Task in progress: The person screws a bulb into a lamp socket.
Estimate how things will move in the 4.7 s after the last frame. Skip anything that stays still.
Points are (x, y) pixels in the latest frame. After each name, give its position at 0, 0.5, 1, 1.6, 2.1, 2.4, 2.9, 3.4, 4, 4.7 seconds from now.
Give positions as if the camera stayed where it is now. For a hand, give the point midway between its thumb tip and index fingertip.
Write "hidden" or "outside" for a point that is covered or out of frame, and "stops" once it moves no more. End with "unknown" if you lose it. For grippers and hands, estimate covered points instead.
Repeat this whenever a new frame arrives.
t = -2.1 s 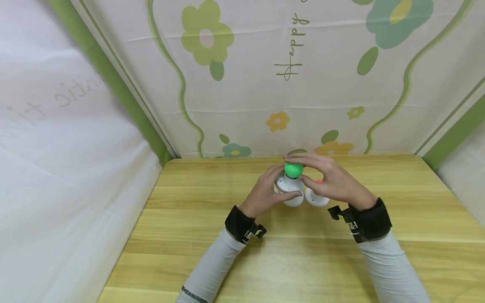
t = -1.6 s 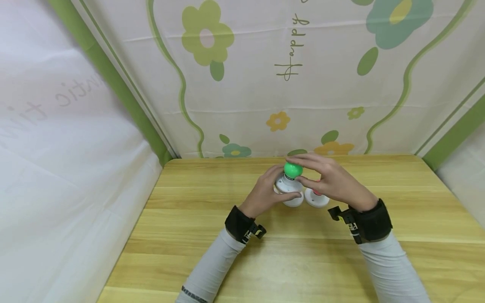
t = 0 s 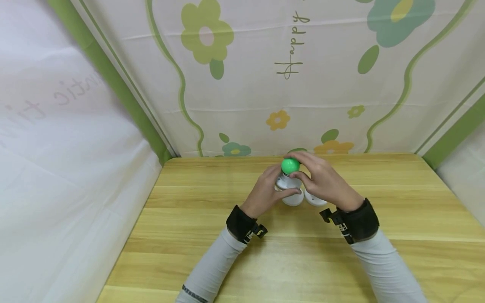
green light bulb: (290, 166) (290, 165) (288, 168) (287, 170) (278, 169) (267, 170) (256, 172) (247, 174) (240, 178) (241, 184)
white lamp socket: (288, 181) (285, 177) (285, 182) (285, 184) (278, 182) (269, 182) (258, 183) (250, 185) (245, 188) (244, 193)
left hand: (299, 179) (293, 173) (289, 170) (289, 172) (278, 172) (268, 171) (256, 174) (247, 176) (240, 180) (242, 185)
right hand: (289, 167) (290, 169) (289, 170) (290, 171) (299, 171) (304, 172) (313, 173) (321, 174) (326, 174) (325, 176)

